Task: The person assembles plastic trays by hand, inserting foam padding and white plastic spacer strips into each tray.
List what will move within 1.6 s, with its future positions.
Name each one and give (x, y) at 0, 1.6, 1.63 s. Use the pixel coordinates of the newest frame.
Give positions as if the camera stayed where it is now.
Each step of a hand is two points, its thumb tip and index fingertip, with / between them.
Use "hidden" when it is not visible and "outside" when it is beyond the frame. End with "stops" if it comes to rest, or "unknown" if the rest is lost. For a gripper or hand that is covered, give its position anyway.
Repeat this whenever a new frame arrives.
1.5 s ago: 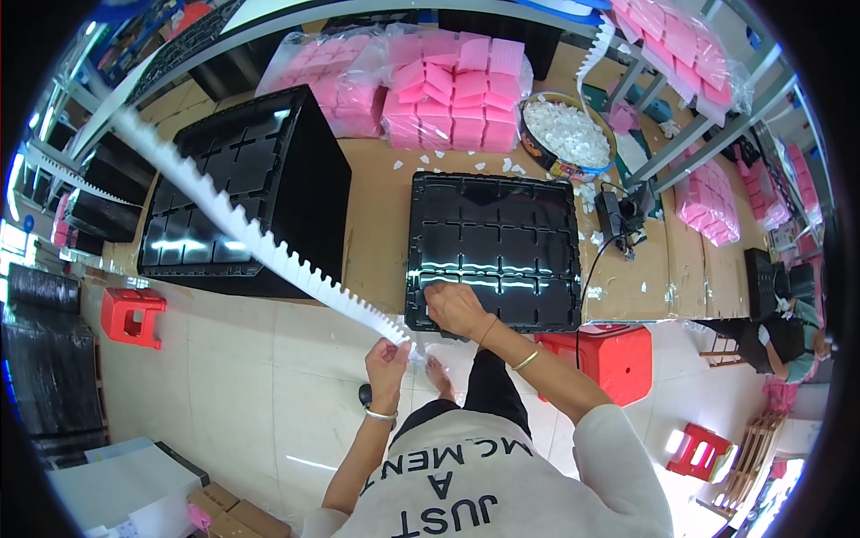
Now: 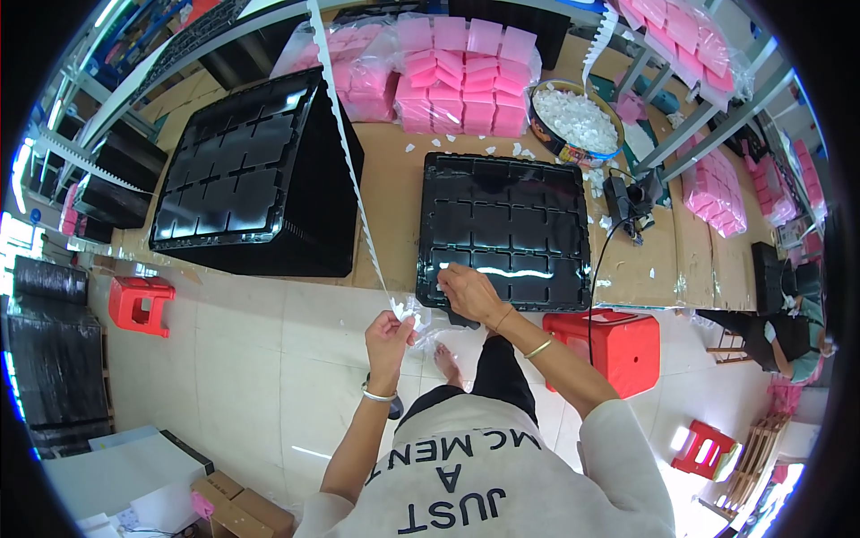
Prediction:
long white notched spacer strip: (349, 164) (237, 206) (239, 200)
small white backing scrap: (443, 265) (590, 139) (593, 138)
left hand: (411, 319)/(407, 320) (411, 304)/(408, 301) (410, 303)/(407, 299)
right hand: (448, 288)/(446, 284) (583, 140)/(586, 140) (583, 141)/(587, 141)

